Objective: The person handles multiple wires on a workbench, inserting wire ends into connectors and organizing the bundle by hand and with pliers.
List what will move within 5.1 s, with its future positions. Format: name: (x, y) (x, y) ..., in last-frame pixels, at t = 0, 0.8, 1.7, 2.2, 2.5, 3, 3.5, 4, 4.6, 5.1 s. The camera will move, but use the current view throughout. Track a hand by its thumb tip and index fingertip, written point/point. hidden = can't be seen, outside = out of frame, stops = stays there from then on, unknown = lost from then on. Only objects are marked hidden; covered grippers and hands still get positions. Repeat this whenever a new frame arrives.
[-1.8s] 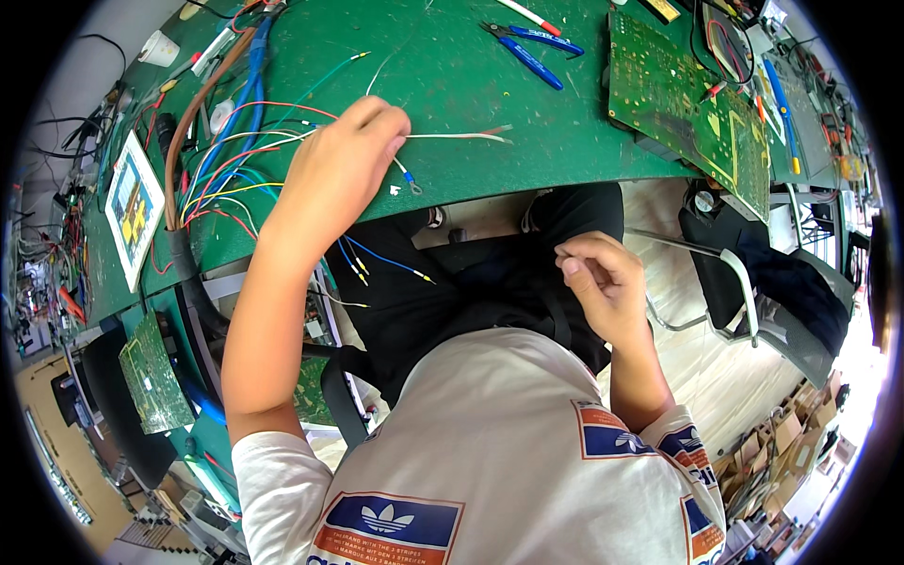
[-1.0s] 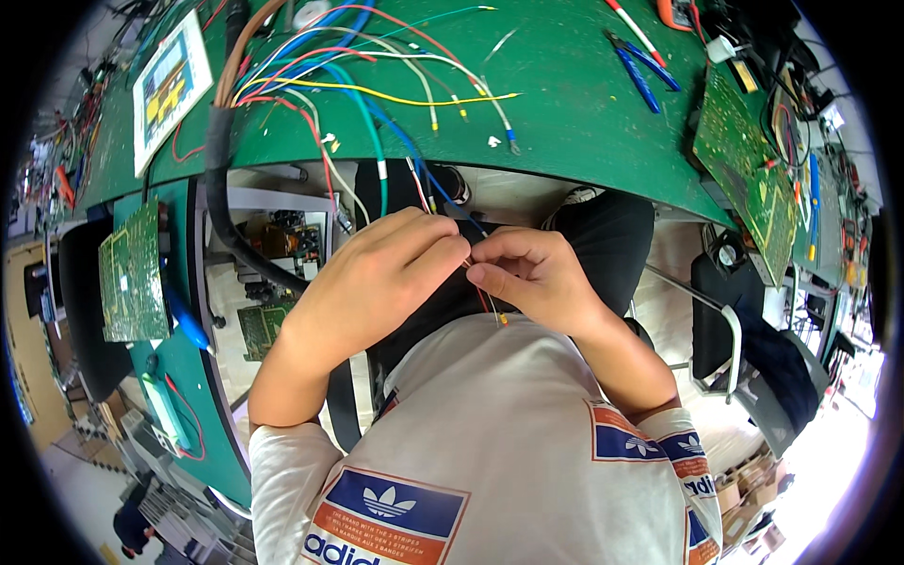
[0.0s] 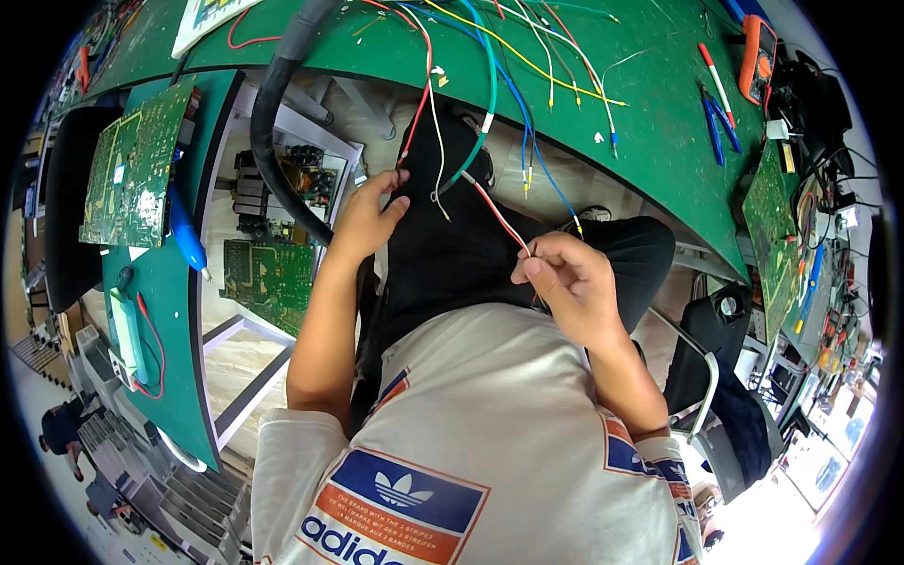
short red and white wire pair: (508, 227) (521, 225) (641, 243) (648, 225) (629, 152) (565, 75) (555, 63) stops
short black wire with yellow terminal: (538, 271) (522, 275) (618, 295) (628, 276) (604, 220) (560, 122) (551, 110) stops
multicolored wire harness: (431, 35) (424, 51) (445, 33) (447, 35) (449, 30) (442, 20) stops
left hand: (403, 200)/(402, 176) (391, 229)/(384, 208) (521, 185)/(523, 168) (515, 186)/(511, 159) (515, 189)/(518, 155) (515, 195)/(524, 167) (513, 194)/(524, 169) (513, 192)/(522, 174) (524, 167)/(523, 171) (522, 166)/(523, 171)
right hand: (528, 265)/(525, 259) (523, 265)/(518, 263) (619, 291)/(619, 291) (632, 272)/(629, 268) (621, 178)/(614, 167) (562, 91)/(556, 88) (551, 82)/(544, 77) stops

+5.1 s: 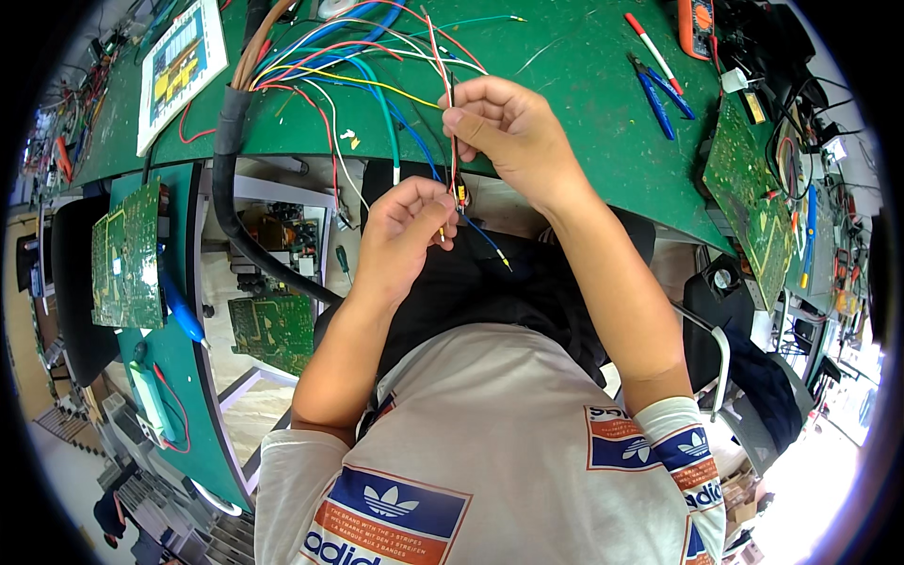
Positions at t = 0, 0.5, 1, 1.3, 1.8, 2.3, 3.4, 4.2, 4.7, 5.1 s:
short red and white wire pair: (448, 93) (441, 108) (442, 114) (440, 112) (442, 115) (443, 111) (448, 92) stops
short black wire with yellow terminal: (455, 144) (455, 157) (456, 164) (455, 163) (455, 161) (454, 160) (455, 148) stops
right hand: (447, 116)/(444, 110) (445, 133)/(441, 127) (445, 140)/(442, 132) (445, 138)/(442, 131) (443, 134)/(443, 130) (443, 132)/(444, 130) (449, 117)/(447, 114) stops

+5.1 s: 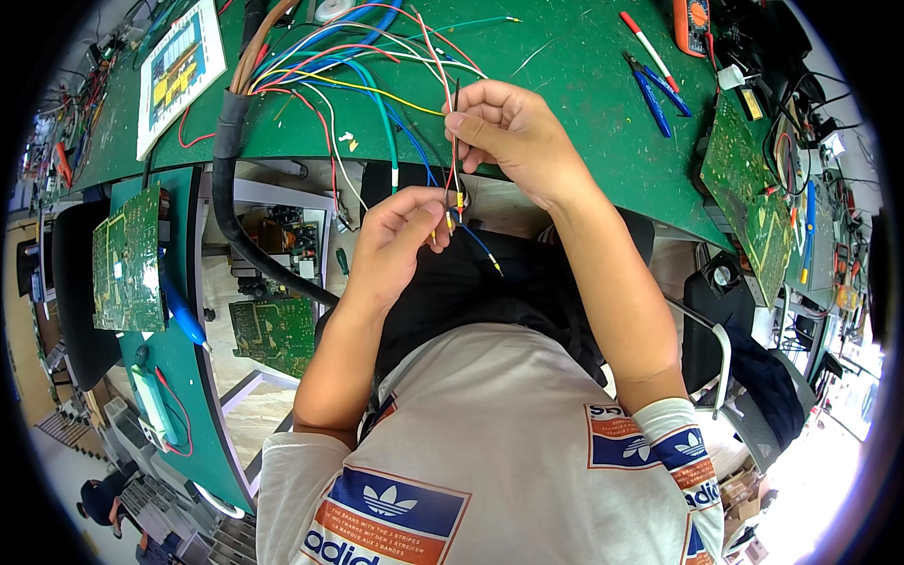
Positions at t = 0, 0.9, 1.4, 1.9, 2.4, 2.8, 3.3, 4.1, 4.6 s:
left hand: (433, 205)/(454, 202) (414, 189)/(446, 204) (431, 194)/(450, 207) (444, 207)/(448, 204) (440, 209)/(446, 184) (437, 205)/(444, 186) (415, 206)/(422, 196) (398, 193)/(407, 188) (396, 190)/(409, 184)

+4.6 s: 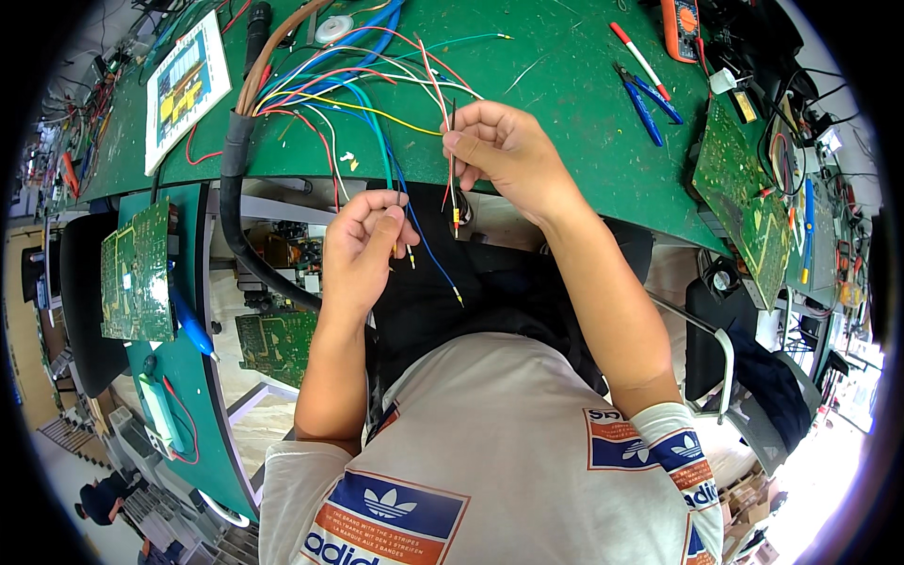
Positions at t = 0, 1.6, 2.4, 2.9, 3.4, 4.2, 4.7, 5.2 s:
short red and white wire pair: hidden (549, 88) (563, 82) (559, 109) (579, 118) stops
short black wire with yellow terminal: hidden (557, 129) (567, 137) (605, 140) (625, 145) stops
multicolored wire harness: (339, 105) (343, 105) (347, 102) (347, 102) (347, 102) (328, 102) stops
left hand: (396, 207)/(407, 201) (412, 214)/(411, 181) (558, 147)/(549, 148) (560, 141)/(556, 149) (555, 167)/(545, 155) (397, 252)/(386, 239) (397, 253)/(387, 239) (388, 245)/(385, 239)

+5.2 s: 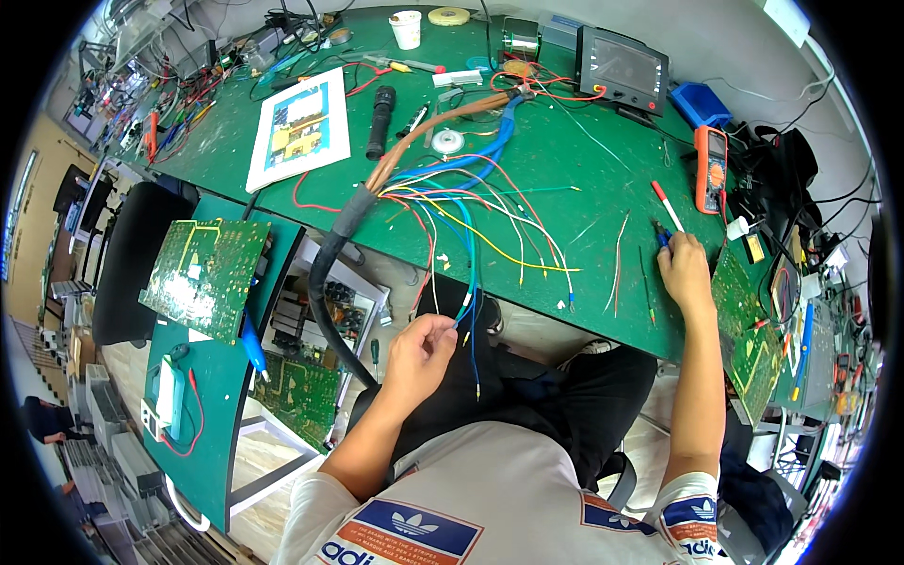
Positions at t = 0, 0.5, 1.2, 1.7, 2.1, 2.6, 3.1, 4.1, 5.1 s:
blue-handled cutting pliers: (665, 239) (696, 230) (663, 246) (667, 247) (667, 247) (667, 247) (667, 247) hidden hidden
left hand: (451, 334)/(450, 329) (453, 328)/(453, 324) (416, 349)/(411, 340) (399, 377)/(393, 364) (414, 361)/(397, 354) (534, 371)/(515, 357) (723, 430)/(717, 413) (753, 501)/(751, 487) outside
right hand: (667, 249)/(675, 246) (700, 236)/(693, 236) (666, 273)/(676, 263) (612, 509)/(617, 507) (600, 527)/(575, 530) (574, 540)/(551, 540) (564, 515)/(552, 514) (557, 521)/(545, 522) outside

